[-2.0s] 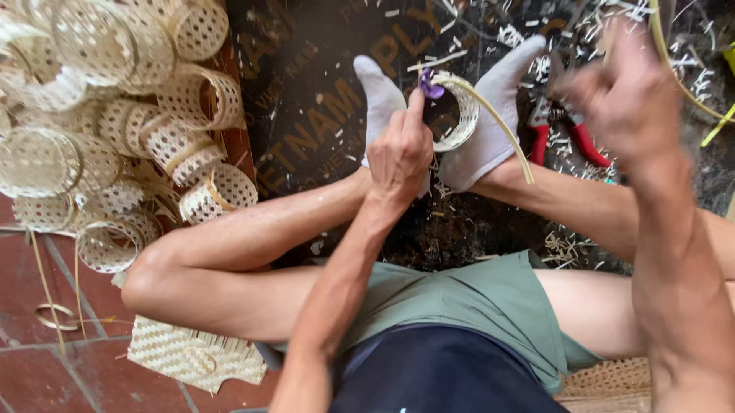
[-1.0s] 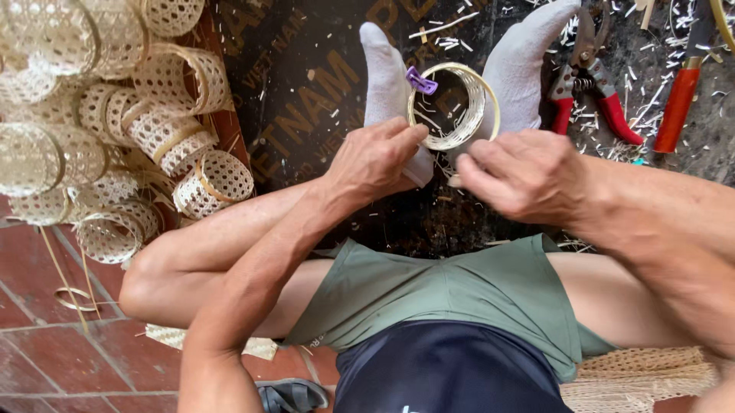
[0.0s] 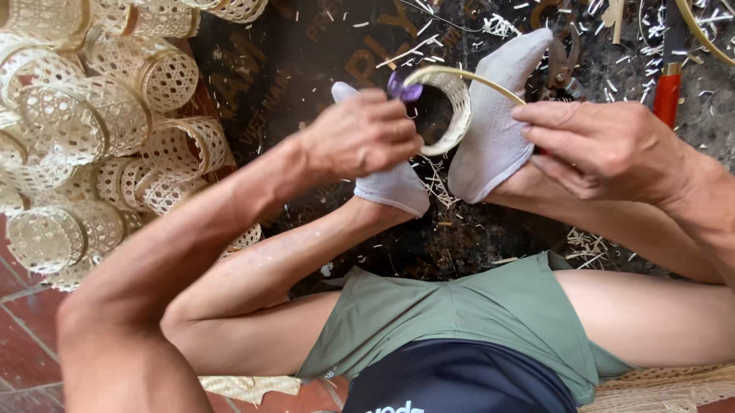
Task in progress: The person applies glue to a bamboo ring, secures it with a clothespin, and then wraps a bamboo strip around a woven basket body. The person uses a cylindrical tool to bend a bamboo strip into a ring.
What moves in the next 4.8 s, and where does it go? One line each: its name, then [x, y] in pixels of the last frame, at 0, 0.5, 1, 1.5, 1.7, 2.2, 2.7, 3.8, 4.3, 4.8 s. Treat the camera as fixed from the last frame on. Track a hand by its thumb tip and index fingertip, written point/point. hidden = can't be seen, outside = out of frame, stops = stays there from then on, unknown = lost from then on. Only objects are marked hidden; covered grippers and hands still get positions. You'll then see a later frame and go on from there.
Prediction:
woven bamboo basket body: [436, 110] [433, 133] [435, 134] [437, 130] [437, 131] [437, 135] [433, 137] [432, 138] [434, 141] [431, 136]
purple clothespin: [402, 88] [399, 141] [407, 147] [409, 143] [409, 146] [408, 149] [399, 150] [401, 161] [404, 171] [401, 169]
short bamboo rim strip: [471, 77] [467, 117] [461, 113] [462, 106] [461, 106] [464, 111] [462, 117] [439, 119] [439, 130] [438, 127]
left hand: [404, 144]/[412, 138] [427, 186]/[434, 170] [424, 195]/[436, 170] [424, 182]/[431, 168] [424, 181]/[427, 170] [423, 187]/[435, 172] [420, 186]/[433, 172] [415, 191]/[425, 170] [412, 190]/[423, 173] [420, 185]/[422, 168]
right hand: [542, 150]/[527, 129] [486, 191]/[469, 174] [461, 193]/[444, 176] [459, 176]/[448, 165] [458, 176]/[446, 168] [468, 171]/[462, 164] [482, 121]/[478, 112] [471, 178]/[457, 170] [467, 184]/[454, 173] [453, 168]/[456, 163]

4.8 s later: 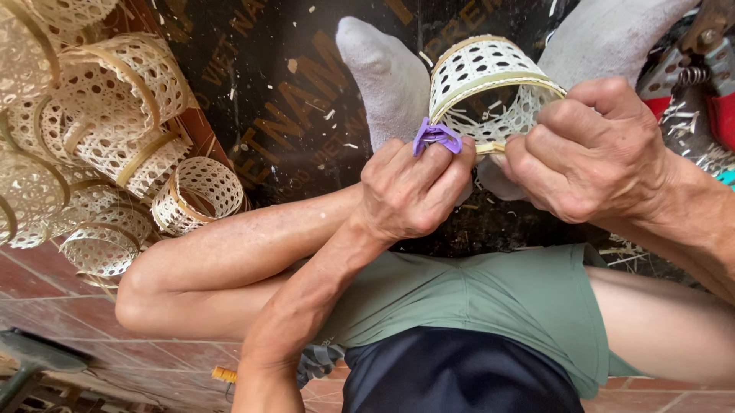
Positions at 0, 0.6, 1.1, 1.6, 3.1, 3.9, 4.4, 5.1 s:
woven bamboo basket body: [491, 92] [483, 87] [486, 85] [485, 87] [476, 88] [486, 19] outside [484, 182]
purple clothespin: [438, 137] [428, 122] [427, 121] [424, 121] [412, 118] [452, 87] [455, 36] hidden
short bamboo rim strip: [505, 79] [496, 66] [498, 65] [497, 66] [488, 60] hidden hidden hidden
left hand: [459, 160]/[470, 140] [457, 136]/[465, 124] [472, 132]/[461, 128] [472, 133]/[458, 130] [450, 145]/[481, 132] [467, 114]/[476, 108] [474, 96]/[469, 103] [470, 187]/[461, 175]
right hand: [513, 145]/[522, 141] [507, 133]/[537, 148] [508, 126]/[537, 136] [515, 131]/[533, 131] [520, 156]/[524, 151] [427, 87]/[469, 61] [447, 32]/[458, 32] [547, 193]/[538, 171]

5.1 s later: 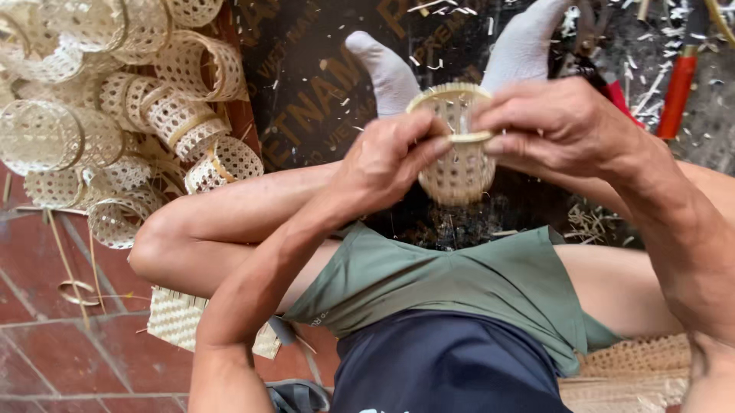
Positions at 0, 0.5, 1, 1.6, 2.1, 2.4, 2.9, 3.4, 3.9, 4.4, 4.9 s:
woven bamboo basket body: [455, 143] [452, 217] [478, 302] [462, 287] [471, 276] [471, 288] [475, 285] [437, 211] [426, 169] [416, 180] [418, 201]
left hand: [446, 148]/[439, 142] [437, 225]/[444, 212] [457, 337]/[454, 317] [443, 319]/[448, 300] [449, 333]/[452, 315] [445, 356]/[446, 336] [445, 361]/[430, 327] [427, 273]/[436, 265] [412, 215]/[404, 194] [398, 215]/[389, 200] [398, 195]/[402, 170]
right hand: [497, 147]/[489, 129] [478, 220]/[482, 210] [494, 310]/[506, 297] [501, 306]/[492, 288] [488, 346]/[491, 326] [482, 365]/[512, 353] [470, 363]/[497, 355] [568, 226]/[584, 201] [464, 178]/[470, 155] [452, 208]/[464, 192] [433, 188]/[434, 174]

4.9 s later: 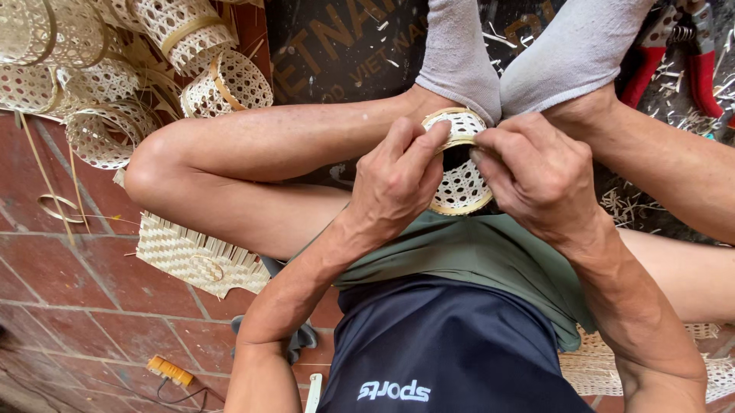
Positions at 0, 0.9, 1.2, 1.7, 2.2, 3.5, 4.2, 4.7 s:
woven bamboo basket body: [457, 163] [472, 164] [459, 137] [453, 148] [462, 148] [462, 121] [445, 129] [447, 128]
left hand: [433, 153]/[447, 125] [451, 158]/[461, 124] [427, 132]/[423, 97] [436, 172]/[443, 142] [435, 168]/[430, 138] [446, 183]/[440, 167] [423, 141]/[417, 107] [429, 113]/[428, 102]
right hand: [477, 151]/[485, 135] [486, 138]/[488, 127] [494, 144]/[509, 111] [485, 156]/[495, 144] [493, 184]/[511, 157] [471, 172]/[474, 159] [473, 111]/[486, 106] [471, 99]/[490, 110]

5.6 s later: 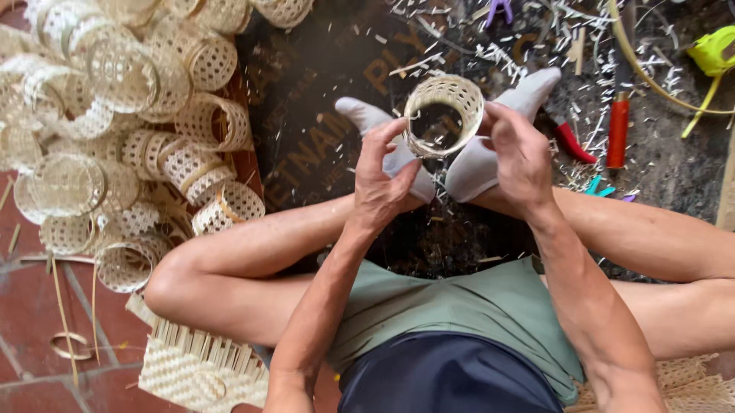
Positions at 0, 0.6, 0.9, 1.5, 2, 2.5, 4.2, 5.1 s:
woven bamboo basket body: [443, 116] [437, 131] [439, 131] [446, 132] [453, 150] [449, 157] [446, 122] [446, 122]
left hand: [418, 159]/[402, 118] [419, 118]/[416, 116] [414, 130]/[402, 115] [418, 145]/[411, 117] [401, 129]/[399, 133] [371, 151]/[373, 146] [367, 163]/[369, 154] [427, 238]/[434, 240]
right hand: [492, 127]/[484, 106] [459, 129]/[462, 124] [470, 128]/[472, 116] [458, 145]/[459, 135] [453, 124]/[458, 131] outside outside [519, 147]/[505, 151]

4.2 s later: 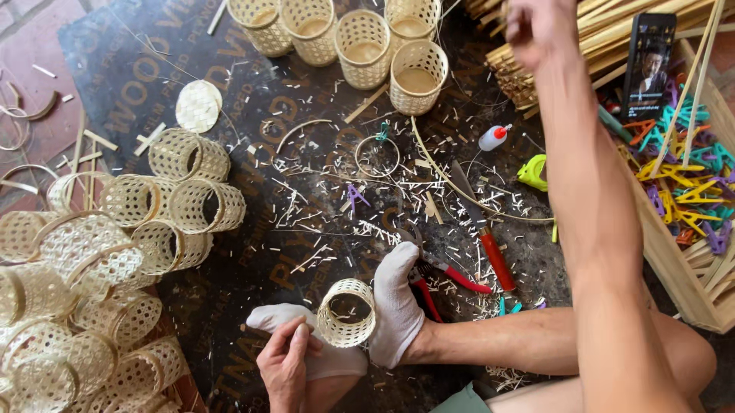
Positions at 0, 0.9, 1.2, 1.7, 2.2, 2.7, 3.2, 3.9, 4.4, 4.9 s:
long bamboo strip: hidden [416, 248] [424, 290] [449, 306] [446, 327] [435, 315] [380, 335] [348, 255] [474, 308] outside
gray plastic pipe: hidden outside outside outside outside outside outside outside [332, 385] [374, 389]
left hand: [302, 329]/[304, 319] [357, 407]/[368, 403] outside outside outside outside outside outside outside/[323, 402] outside
right hand: [521, 4]/[527, 18] [396, 306]/[390, 309] [430, 270]/[418, 277] [464, 295]/[449, 297] [468, 312]/[455, 312] [513, 260]/[490, 270] [434, 224]/[425, 243] [441, 214]/[426, 234] [613, 296]/[577, 300] outside

